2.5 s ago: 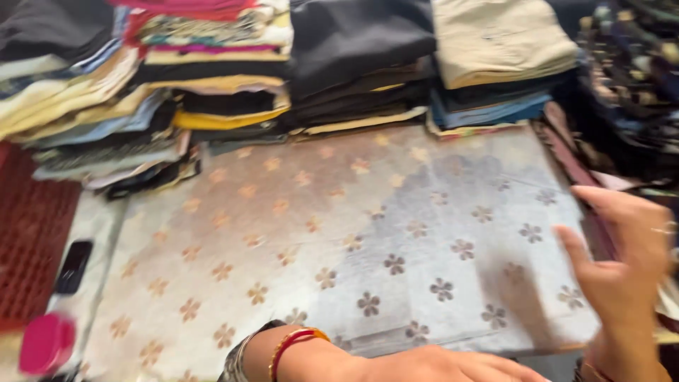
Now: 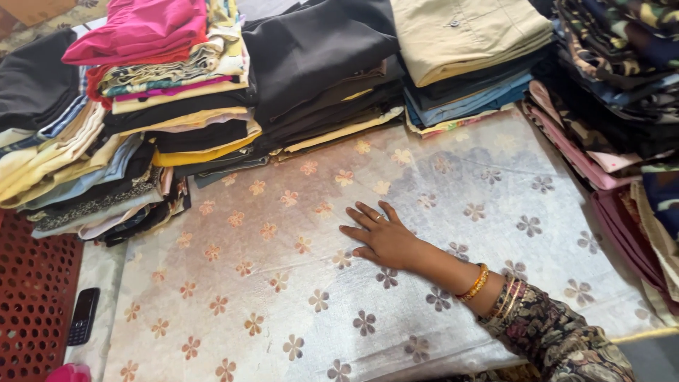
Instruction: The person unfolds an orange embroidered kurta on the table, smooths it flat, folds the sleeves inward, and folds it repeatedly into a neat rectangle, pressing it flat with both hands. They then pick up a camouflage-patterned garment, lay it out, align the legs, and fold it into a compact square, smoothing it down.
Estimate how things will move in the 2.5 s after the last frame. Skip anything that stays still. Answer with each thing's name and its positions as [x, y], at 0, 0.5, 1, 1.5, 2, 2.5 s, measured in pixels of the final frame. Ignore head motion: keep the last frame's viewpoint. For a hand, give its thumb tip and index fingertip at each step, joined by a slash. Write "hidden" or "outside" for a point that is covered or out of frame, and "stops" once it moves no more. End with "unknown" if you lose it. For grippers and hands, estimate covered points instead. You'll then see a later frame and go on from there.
orange embroidered kurta: hidden [288, 305] [280, 307] [351, 216] [341, 254] [337, 249]
right hand: [355, 254]/[342, 228] [348, 282]/[330, 239] [352, 211]/[341, 197] [463, 77]/[460, 82] [482, 159]/[472, 119] [464, 219]/[458, 204]

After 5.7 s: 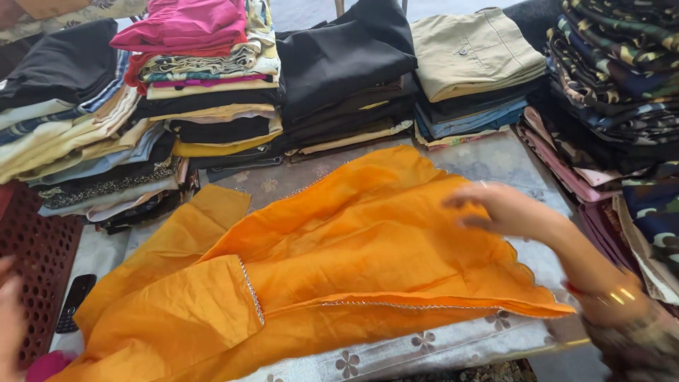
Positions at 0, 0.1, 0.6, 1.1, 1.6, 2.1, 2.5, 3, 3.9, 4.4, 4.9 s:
orange embroidered kurta: [302, 265] [302, 265] [305, 258] [306, 246] [311, 261] [308, 258] [309, 253] [316, 231] [314, 250] [310, 254] [300, 262]
left hand: [109, 278]/[95, 235] [179, 259]/[163, 227] [183, 241]/[182, 233] [318, 262]/[319, 241] [279, 366]/[288, 334] [274, 254]/[260, 225] [230, 207]/[194, 181] [220, 165]/[212, 164] [315, 245]/[306, 213] [239, 262]/[224, 236] [283, 369]/[304, 313]
right hand: [463, 225]/[444, 205] [423, 184]/[413, 169] [404, 153]/[402, 144] [406, 241]/[388, 220] [488, 274]/[471, 230] [436, 209]/[431, 179] [420, 163]/[428, 145] [466, 134]/[467, 132] [447, 222]/[440, 193] [488, 228]/[482, 201] [507, 333]/[468, 291]

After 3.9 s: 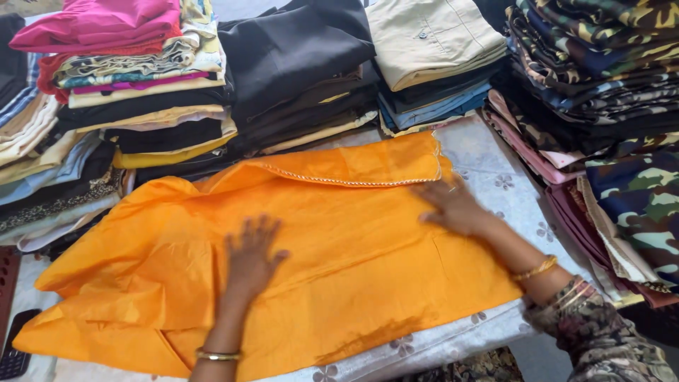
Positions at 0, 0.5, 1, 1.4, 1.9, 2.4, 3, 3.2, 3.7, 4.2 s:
orange embroidered kurta: [286, 260] [283, 264] [273, 274] [271, 260] [264, 240] [256, 238] [274, 237] [283, 243] [292, 246] [296, 242]
left hand: [288, 253]/[276, 220] [208, 278]/[190, 252] outside/[280, 328] [201, 367]/[198, 340] [178, 275]/[169, 266] [184, 255]/[179, 255] [223, 243]/[220, 232] [235, 243]/[232, 234] [243, 210]/[246, 190] [237, 213]/[237, 203]
right hand: [422, 220]/[414, 189] [463, 222]/[456, 195] [487, 332]/[445, 291] [502, 306]/[458, 267] [483, 193]/[482, 179] [449, 190]/[460, 167] [482, 186]/[495, 153] [501, 183]/[509, 152] [364, 205]/[360, 189] [450, 147]/[444, 141]

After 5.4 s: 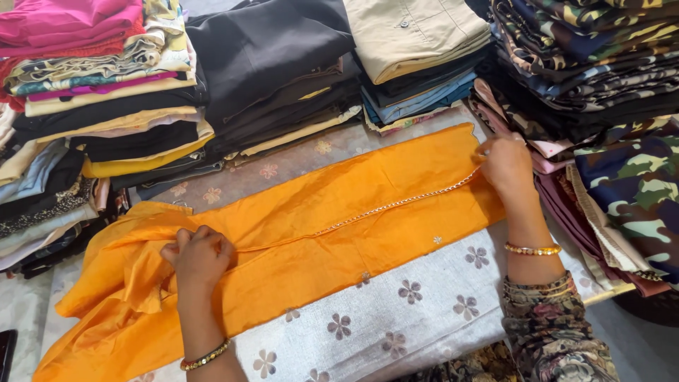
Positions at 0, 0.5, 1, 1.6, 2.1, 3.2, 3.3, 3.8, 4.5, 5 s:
orange embroidered kurta: [276, 244] [280, 240] [280, 240] [279, 243] [248, 258] [228, 267] [229, 266] [338, 217] [348, 209] [345, 214]
left hand: [228, 245]/[225, 249] [262, 236]/[267, 211] [285, 235]/[278, 203] [419, 248]/[417, 205] [362, 191]/[375, 169] [261, 238]/[231, 204] [262, 235]/[232, 202] [232, 220]/[215, 188] [216, 203]/[183, 173] [246, 270]/[246, 260]
right hand: [487, 168]/[477, 164] [372, 197]/[362, 171] [463, 169]/[477, 132] [467, 170]/[479, 133] [383, 196]/[378, 151] [346, 217]/[354, 174] [347, 220]/[352, 175] [469, 166]/[467, 135] [379, 208]/[370, 185] [378, 212]/[369, 189]

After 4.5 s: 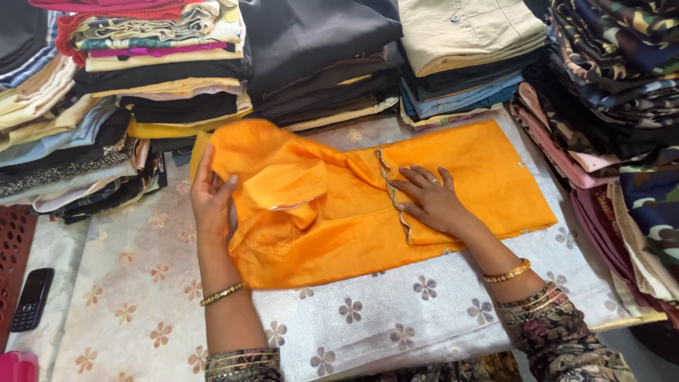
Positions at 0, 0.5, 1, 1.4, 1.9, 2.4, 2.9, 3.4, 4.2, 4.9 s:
orange embroidered kurta: [366, 204] [364, 208] [366, 211] [356, 215] [366, 211] [363, 209] [367, 210] [365, 213] [361, 214] [366, 211]
left hand: [241, 181]/[213, 148] [262, 250]/[263, 239] [251, 256]/[246, 246] [249, 256]/[241, 249] [255, 269]/[250, 258] [233, 289]/[230, 274] [372, 297]/[366, 256] [316, 291]/[310, 269] [329, 264]/[332, 234] [202, 181]/[195, 180]
right hand: [400, 206]/[393, 182] [399, 210]/[392, 186] [292, 212]/[289, 162] [356, 134]/[354, 134] [414, 149]/[421, 148] [444, 175]/[438, 180] [423, 178]/[428, 174] [455, 204]/[449, 204] [379, 251]/[363, 223] [387, 244]/[377, 212]

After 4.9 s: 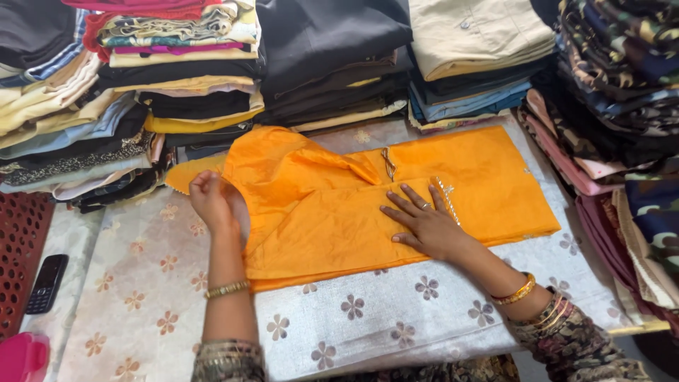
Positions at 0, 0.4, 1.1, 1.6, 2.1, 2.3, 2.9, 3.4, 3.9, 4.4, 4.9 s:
orange embroidered kurta: [373, 207] [372, 203] [372, 211] [378, 213] [382, 206] [390, 213] [381, 210] stops
left hand: [215, 172]/[209, 170] [233, 160]/[230, 137] [225, 207]/[224, 186] [270, 201]/[231, 194] [388, 248]/[409, 218] [402, 302]/[432, 302] [233, 183]/[245, 170] [247, 187]/[244, 166] [241, 215]/[240, 192] [251, 210]/[250, 195] [242, 215]/[248, 209]
right hand: [393, 239]/[384, 207] [394, 238]/[384, 206] [396, 242]/[386, 209] [395, 241]/[385, 209] [392, 237]/[382, 205] [395, 241]/[385, 208] [398, 255]/[387, 219] [394, 239]/[381, 209] [394, 258]/[359, 248] [440, 220]/[437, 221] [407, 195]/[412, 164]

